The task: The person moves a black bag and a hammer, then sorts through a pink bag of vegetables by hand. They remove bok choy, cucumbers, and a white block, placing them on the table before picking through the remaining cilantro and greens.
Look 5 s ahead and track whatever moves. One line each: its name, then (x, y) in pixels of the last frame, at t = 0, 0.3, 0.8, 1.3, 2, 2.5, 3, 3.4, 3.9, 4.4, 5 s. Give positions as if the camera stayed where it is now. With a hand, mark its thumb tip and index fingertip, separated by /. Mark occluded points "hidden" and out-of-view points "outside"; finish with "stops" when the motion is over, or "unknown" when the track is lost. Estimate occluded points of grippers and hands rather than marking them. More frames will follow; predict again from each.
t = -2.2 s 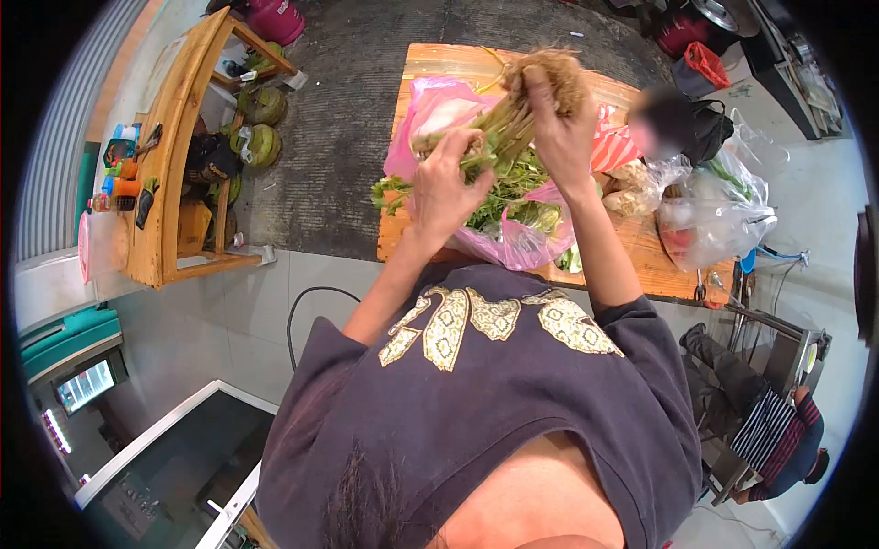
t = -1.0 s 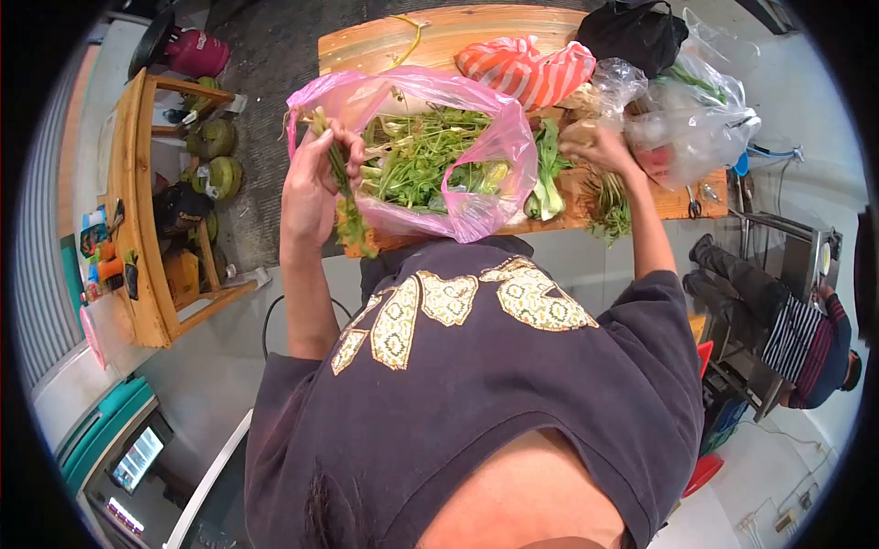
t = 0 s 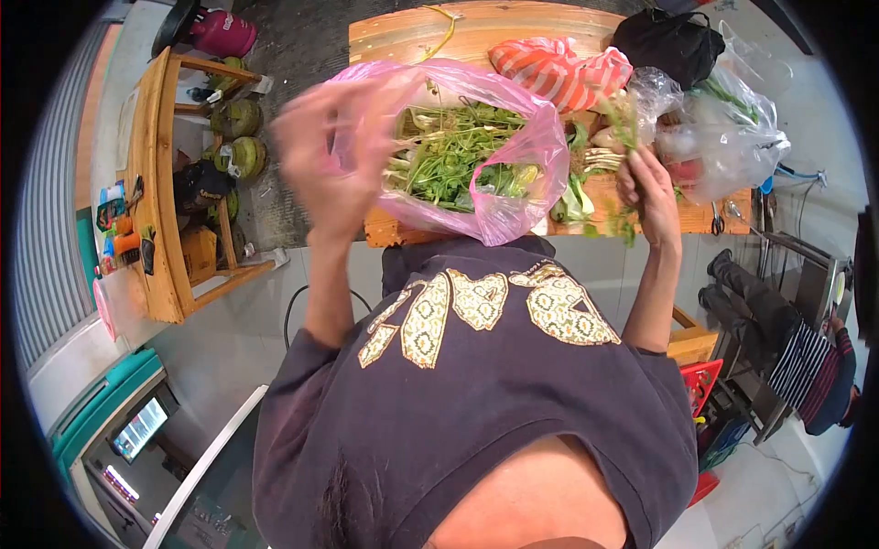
pink plastic bag of greens: (456, 151) (444, 152) (435, 130) (412, 103) (422, 115) (422, 104) (417, 100) (414, 102) (408, 105) (399, 118) (380, 147)
leafy celery stalk: (626, 165) (572, 181) (523, 221) (494, 215) (503, 226) stops
white block in clear bag: (408, 90) (408, 90) (408, 90) (437, 82) (484, 71) (443, 59) (557, 103) (625, 0) (584, 50) (578, 53) (578, 53)
left hand: (408, 130)/(352, 76) (332, 128)/(334, 99) (313, 62)/(329, 17) (354, 16)/outside (370, 45)/(402, 9) (365, 34)/outside (354, 46)/(376, 6) (341, 63)/(351, 17) (409, 139)/(407, 124) (439, 223)/(443, 218) (369, 236)/(368, 232)
right hand: (633, 154)/(612, 147) (577, 165)/(566, 163) (526, 167)/(534, 162) (497, 165)/(509, 163) (482, 85)/(496, 69) (441, 57)/(458, 57) (690, 92)/(677, 108) (689, 10)/(680, 21) (614, 60)/(608, 67) (420, 120)/(417, 109) (398, 180)/(389, 144)

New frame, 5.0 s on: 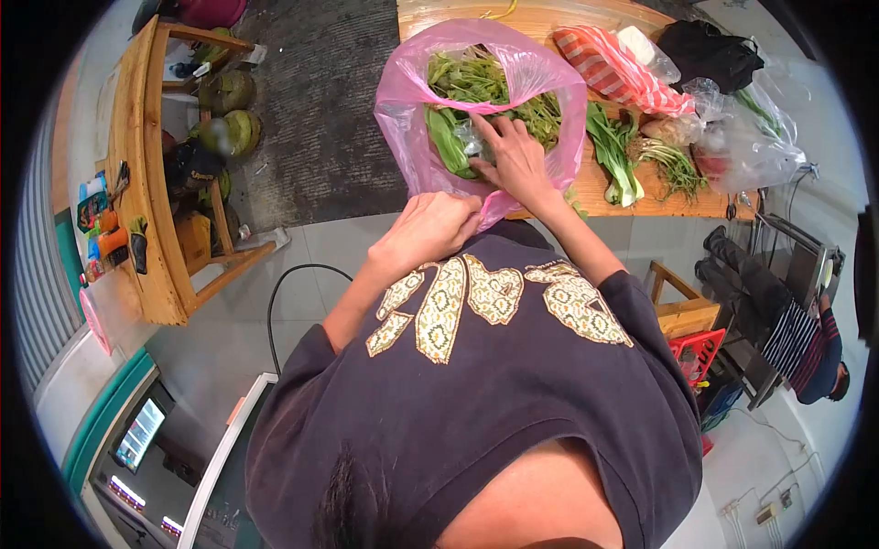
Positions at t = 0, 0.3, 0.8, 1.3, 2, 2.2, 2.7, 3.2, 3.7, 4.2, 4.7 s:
clear bag of cucumbers: (475, 143) (488, 148) (510, 158) (629, 203) (604, 195) (601, 177) (600, 168) stops
bok choy leaf: (446, 141) (446, 141) (448, 130) (453, 140) (334, 120) (325, 114) (325, 119) (349, 119) (359, 119) (360, 117) (389, 97)
clear bag of cucumbers: hidden hidden hidden (480, 164) (480, 164) (480, 164) (457, 156) (467, 158) (586, 181) (570, 164) (573, 124)
left hand: (476, 220)/(470, 215) (475, 226)/(477, 215) (460, 164)/(467, 152) (455, 155)/(463, 131) (274, 107)/(329, 75) (275, 126)/(315, 79) (344, 113)/(352, 94) (378, 110)/(370, 103) (387, 111)/(379, 104) (385, 107)/(376, 90) (436, 123)/(424, 76)
right hand: (486, 157)/(481, 118) (504, 154)/(508, 120) (541, 152)/(550, 148) (694, 238)/(689, 202) (639, 191)/(636, 194) (606, 168)/(616, 171) (462, 164)/(456, 142) (480, 159)/(481, 147) (646, 192)/(643, 170) (614, 164)/(604, 145) (621, 128)/(609, 104)

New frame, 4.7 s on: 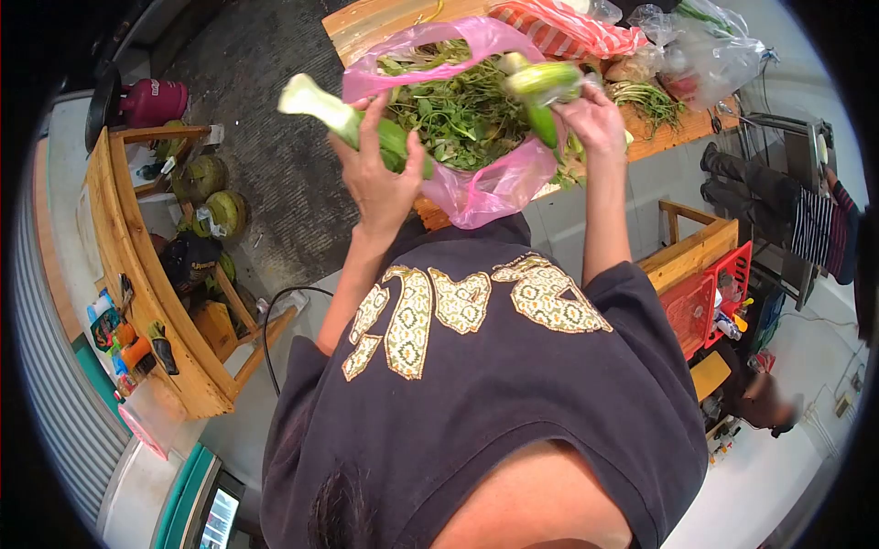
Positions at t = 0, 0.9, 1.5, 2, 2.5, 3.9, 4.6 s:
pink plastic bag of greens: (453, 121) (472, 103) (454, 106) (449, 107) (466, 116) (512, 93) (490, 75)
bok choy leaf: (357, 126) (332, 133) (323, 94) (328, 77) (381, 130) (658, 156) (601, 76)
clear bag of cucumbers: (543, 93) (563, 78) (569, 66) stops
left hand: (412, 136)/(385, 94) (374, 121)/(351, 97) (364, 127)/(353, 60) (358, 123)/(364, 63) (369, 129)/(367, 54) (459, 102)/(444, 62) (384, 19)/(397, 27)
right hand: (588, 81)/(568, 62) (593, 61)/(583, 48) (552, 79)/(562, 74) (473, 135)/(481, 127) (518, 131)/(521, 128) (729, 149)/(724, 136) (605, 52)/(608, 48)

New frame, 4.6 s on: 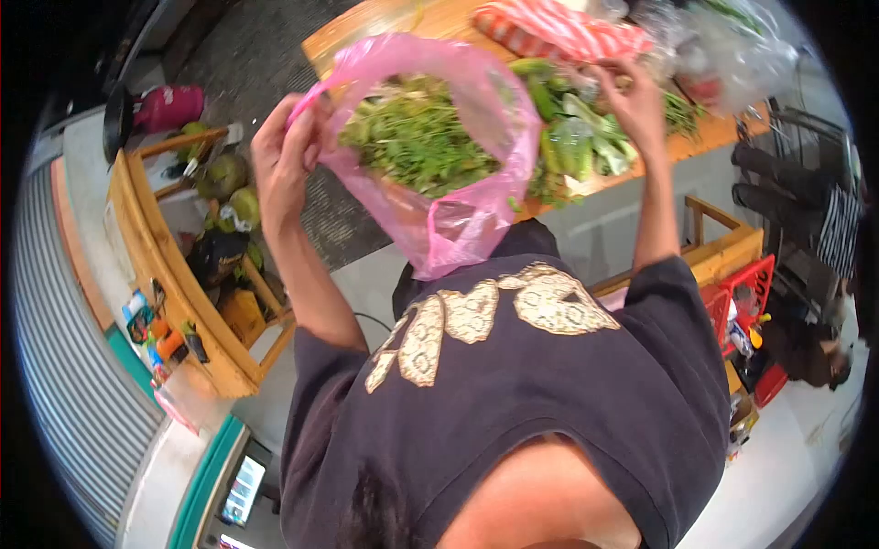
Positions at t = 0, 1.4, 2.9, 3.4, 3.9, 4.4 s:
pink plastic bag of greens: (426, 144) (389, 154) (437, 130) (406, 155) stops
bok choy leaf: (593, 93) (584, 131) stops
cilantro sprigs with roots: hidden hidden (345, 187) (348, 184) (302, 159) (310, 158)
left hand: (305, 111)/(325, 108) (326, 118)/(312, 64) (319, 174)/(322, 162) (331, 154)/(338, 135) (272, 142)/(288, 116) (291, 136)/(307, 110)
right hand: (591, 70)/(598, 62) (425, 195)/(422, 181) (486, 209)/(496, 208) (411, 152)/(425, 136) (427, 190)/(434, 184) (446, 154)/(448, 146)

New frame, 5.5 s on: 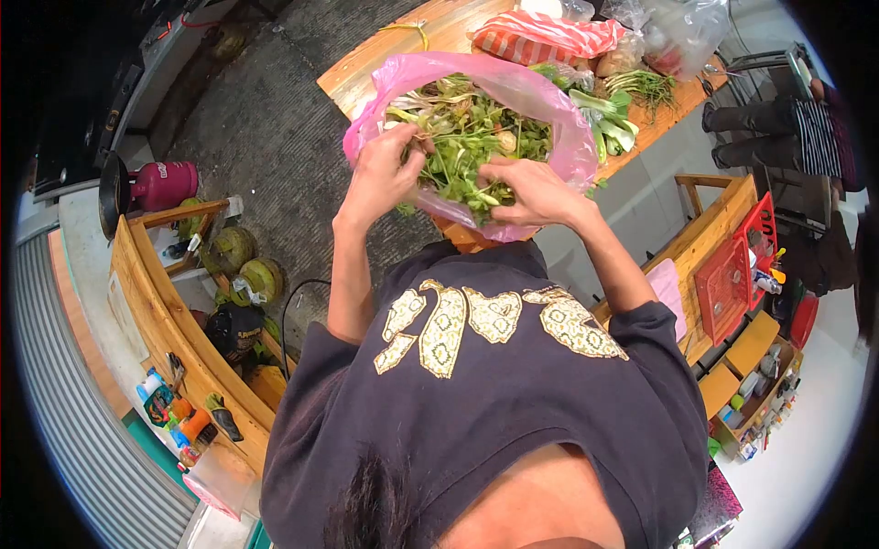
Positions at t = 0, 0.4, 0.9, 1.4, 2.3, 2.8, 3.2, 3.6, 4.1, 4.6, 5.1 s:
pink plastic bag of greens: (474, 141) (474, 139) (476, 148) (476, 149) (466, 154) (473, 155) (464, 151) (458, 144) (455, 142) (460, 133) (458, 128)
small yellow-green cucumber: hidden (500, 157) (500, 157) (486, 152) (483, 141) (464, 134) (495, 174) stops
cilantro sprigs with roots: (419, 162) (419, 180) (415, 190) (420, 188) (415, 200) (401, 241) (371, 222) (364, 182) (373, 179) (382, 155) (376, 168)
left hand: (418, 151)/(424, 140) (433, 188)/(456, 157) (432, 217)/(441, 208) (427, 214)/(427, 211) (430, 167)/(434, 140) (411, 219)/(418, 214) (385, 174)/(385, 142) (388, 125)/(404, 96) (393, 118)/(400, 84) (410, 92)/(405, 50) (396, 111)/(390, 70)
right hand: (499, 207)/(491, 179) (526, 233)/(513, 216) (522, 217)/(512, 195) (494, 159)/(493, 155) (508, 139)/(503, 132) (481, 142)/(486, 125) (505, 174)/(504, 157) (480, 136)/(471, 111) (471, 189)/(469, 185) (441, 87)/(443, 76) (492, 165)/(462, 129)

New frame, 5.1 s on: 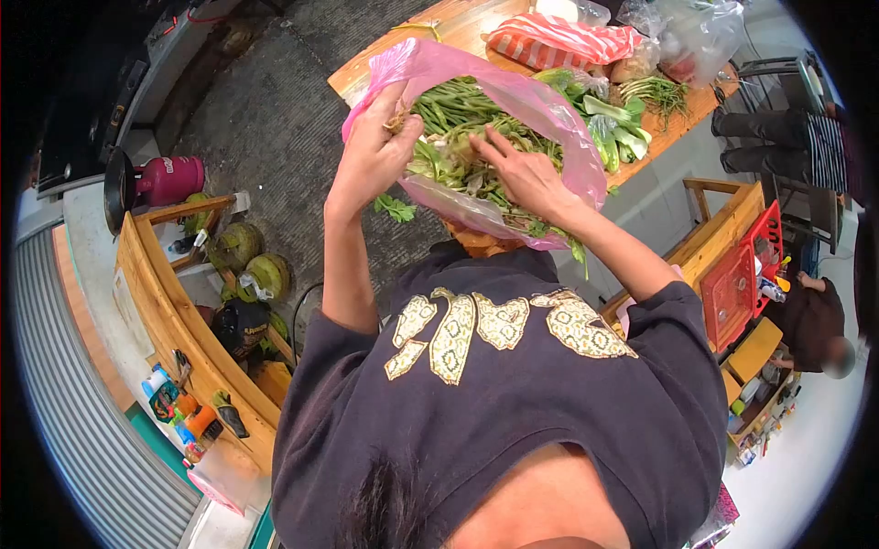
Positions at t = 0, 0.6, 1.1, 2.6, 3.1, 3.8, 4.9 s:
pink plastic bag of greens: (478, 140) (482, 139) (480, 140) (474, 154) (483, 159) (488, 162) (494, 163)
cilantro sprigs with roots: (394, 178) (405, 166) (401, 172) (408, 185) (418, 178) (437, 158) (415, 143)
bunch of cilantro: (474, 162) (479, 136) (477, 131) (474, 154) (538, 147) (514, 163) (462, 135)
left hand: (415, 120)/(409, 77) (431, 105)/(432, 66) (427, 107)/(425, 68) (450, 117)/(449, 68) (472, 117)/(489, 107) (497, 121)/(506, 114) (464, 73)/(460, 70)
right hand: (508, 173)/(479, 137) (468, 98)/(473, 87) (473, 85)/(476, 73) (552, 136)/(553, 118) (618, 83)/(614, 72) (560, 84)/(553, 77) (597, 77)/(544, 63)

